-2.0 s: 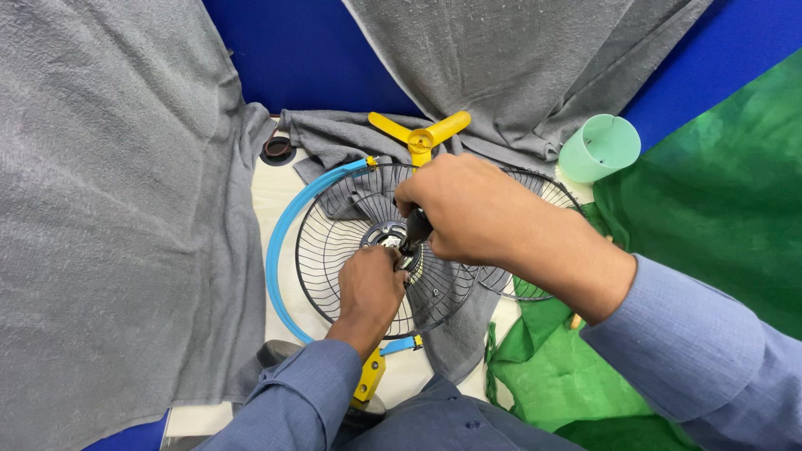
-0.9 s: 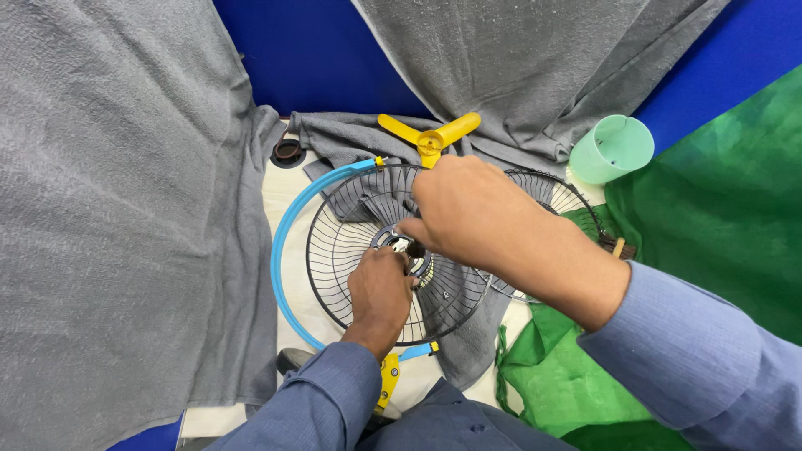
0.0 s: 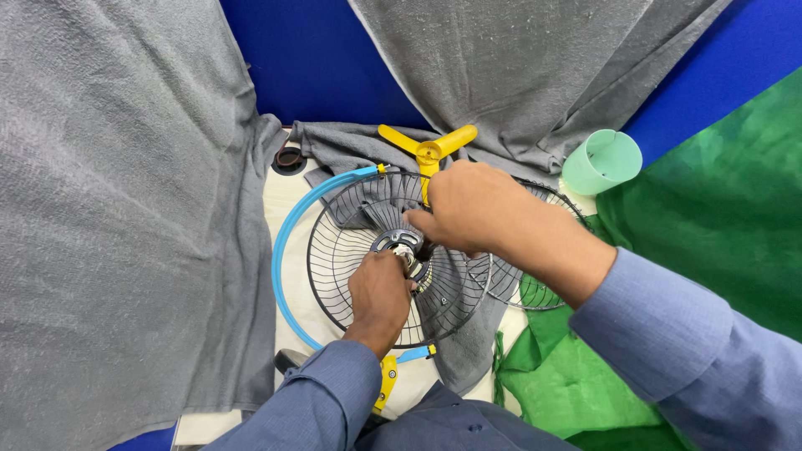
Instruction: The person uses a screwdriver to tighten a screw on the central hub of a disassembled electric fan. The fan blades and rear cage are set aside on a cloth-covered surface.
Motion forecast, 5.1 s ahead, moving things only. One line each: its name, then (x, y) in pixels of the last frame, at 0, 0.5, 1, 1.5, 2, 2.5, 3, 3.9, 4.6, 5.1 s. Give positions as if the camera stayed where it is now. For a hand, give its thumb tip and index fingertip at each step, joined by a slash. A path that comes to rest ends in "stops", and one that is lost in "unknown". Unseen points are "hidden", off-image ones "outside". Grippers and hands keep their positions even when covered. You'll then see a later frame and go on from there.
black-handled screwdriver: (426, 244) (420, 235) (425, 234) (420, 235) (422, 241) (420, 231) (417, 246) (410, 245) (412, 254) (413, 251)
right hand: (415, 227)/(449, 220) (415, 216)/(444, 206) (417, 222)/(430, 199) (425, 228)/(437, 206) (405, 230)/(445, 211) (431, 228)/(431, 210) (393, 224)/(438, 211) (400, 222)/(431, 210) (430, 247)/(430, 238) (413, 253)/(437, 238)

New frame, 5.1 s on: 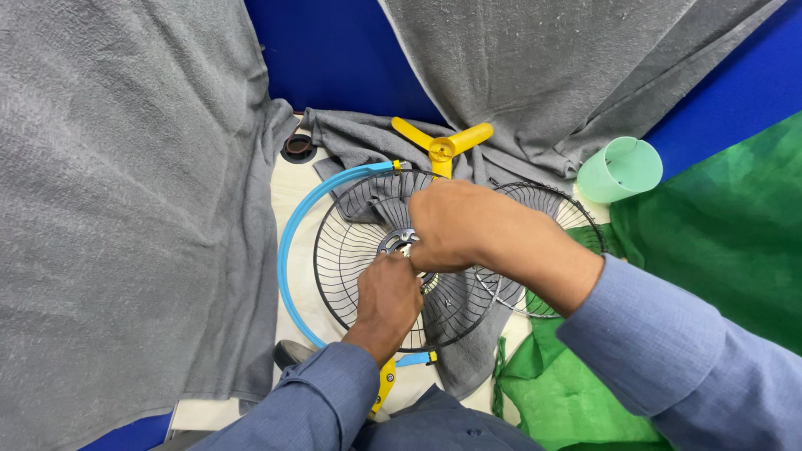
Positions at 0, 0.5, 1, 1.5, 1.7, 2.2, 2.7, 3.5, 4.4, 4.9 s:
black-handled screwdriver: (423, 251) (424, 248) (427, 254) (421, 248) (422, 245) (420, 259) (416, 255) (414, 255) (411, 242) (400, 239)
left hand: (416, 279)/(404, 273) (413, 280)/(408, 276) (419, 282)/(409, 276) (418, 280)/(407, 277) (448, 270)/(428, 267) (432, 260)/(432, 263) (412, 281)/(408, 281) (411, 283)/(403, 281) (412, 285)/(401, 279) (403, 284)/(401, 280)
right hand: (423, 253)/(447, 239) (448, 243)/(435, 237) (438, 244)/(463, 229) (442, 242)/(417, 235) (445, 251)/(426, 236) (435, 260)/(435, 243) (431, 256)/(447, 239) (418, 246)/(442, 228) (411, 236)/(420, 216) (409, 241)/(384, 218)

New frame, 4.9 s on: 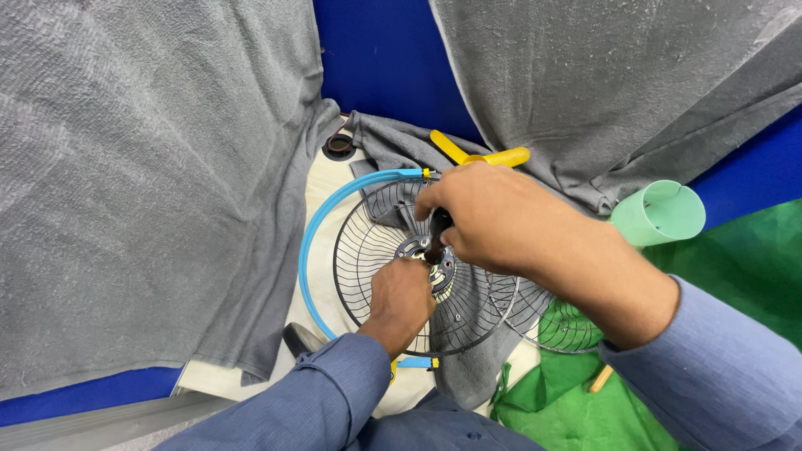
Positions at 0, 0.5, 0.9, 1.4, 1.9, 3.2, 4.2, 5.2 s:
black-handled screwdriver: (436, 238) (438, 252) (440, 238) (429, 240) (441, 256) (458, 263) (446, 251) (443, 255)
right hand: (445, 241)/(424, 216) (426, 233)/(467, 226) (454, 242)/(440, 216) (440, 253)/(440, 230) (458, 250)/(463, 229) (486, 263)/(490, 252) (460, 262)/(453, 245) (445, 254)/(472, 244)

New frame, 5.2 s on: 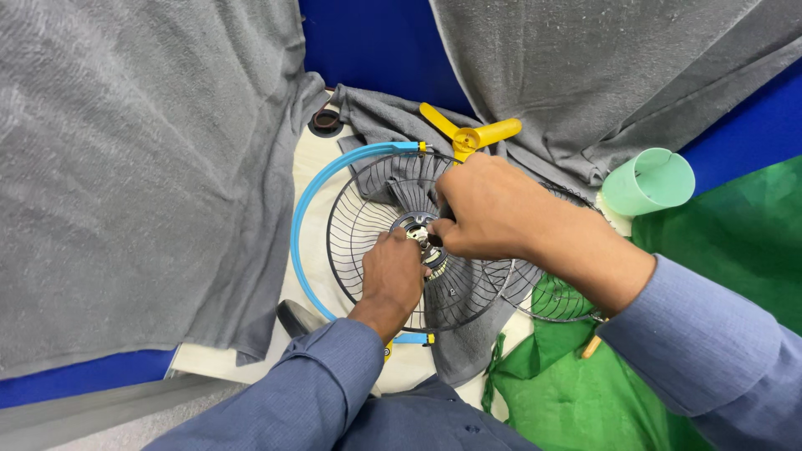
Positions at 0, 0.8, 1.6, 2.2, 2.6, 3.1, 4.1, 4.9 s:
black-handled screwdriver: (437, 232) (445, 226) (449, 236) (446, 242) (445, 247) (446, 241) (438, 232) (435, 242)
left hand: (430, 275)/(412, 261) (433, 284)/(398, 219) (434, 281)/(397, 216) (433, 280)/(404, 214) (433, 281)/(408, 216) (435, 279)/(407, 216) (432, 260)/(423, 260) (427, 261)/(428, 256)
right hand: (439, 231)/(468, 219) (461, 225)/(445, 207) (440, 222)/(491, 207) (476, 240)/(469, 234) (449, 231)/(475, 221) (471, 239)/(458, 233) (456, 241)/(437, 219) (440, 236)/(453, 211)

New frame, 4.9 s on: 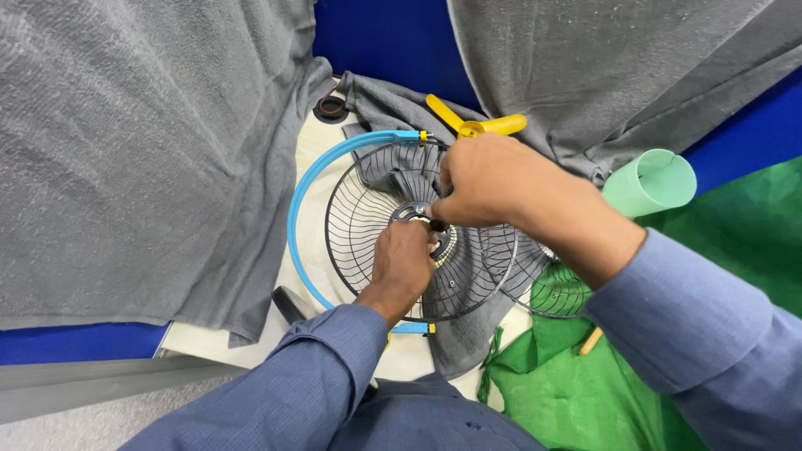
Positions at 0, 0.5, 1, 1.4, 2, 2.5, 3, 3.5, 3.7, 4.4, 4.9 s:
black-handled screwdriver: (440, 222) (439, 211) (433, 217) (435, 213) (435, 213) (434, 212) (478, 171) (479, 180) (480, 181) (581, 103) (607, 122)
left hand: (429, 247)/(430, 242) (426, 251)/(430, 244) (427, 246)/(428, 241) (467, 215)/(443, 206) (462, 214)/(453, 223) (446, 234)/(439, 233) (429, 262)/(413, 247) (420, 257)/(409, 245) (428, 267)/(418, 251) (437, 231)/(438, 221) (439, 220)/(435, 215)
right hand: (446, 216)/(459, 193) (463, 213)/(447, 199) (432, 220)/(465, 199) (435, 209)/(469, 190) (436, 201)/(458, 194) (424, 220)/(456, 205) (489, 153)/(507, 146) (485, 172)/(497, 160) (486, 166)/(500, 158) (633, 40)/(630, 61) (672, 35)/(652, 60)

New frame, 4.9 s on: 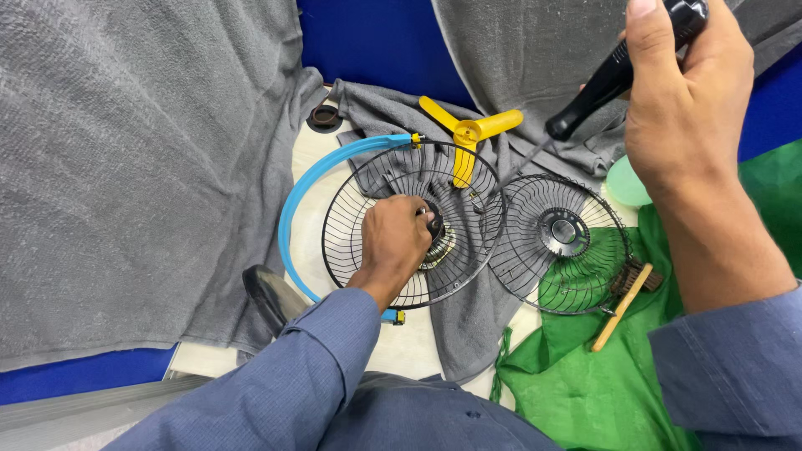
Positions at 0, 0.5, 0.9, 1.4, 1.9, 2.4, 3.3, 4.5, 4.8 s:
black-handled screwdriver: (586, 104) (571, 186) (566, 214) (555, 258) (498, 203) (480, 199) (521, 214) (478, 196) (485, 183)
electric fan with black wire cage and blue bracket: (415, 224) (385, 213) (376, 220) (375, 220) (384, 222) (385, 227) (380, 222) stops
left hand: (429, 214)/(425, 209) (404, 200)/(396, 202) (395, 212)/(388, 207) (415, 236)/(378, 192) (425, 243)/(366, 191) (424, 261)/(381, 192) (421, 250)/(334, 193) (417, 238)/(331, 200) (419, 238)/(336, 198)
right hand: (646, 7)/(630, 35) (510, 139)/(524, 124) (515, 165)/(532, 147) (509, 212)/(518, 208) (483, 204)/(490, 194) (482, 192)/(488, 189) (493, 179)/(503, 179) (470, 204)/(488, 191) (476, 180)/(491, 182)

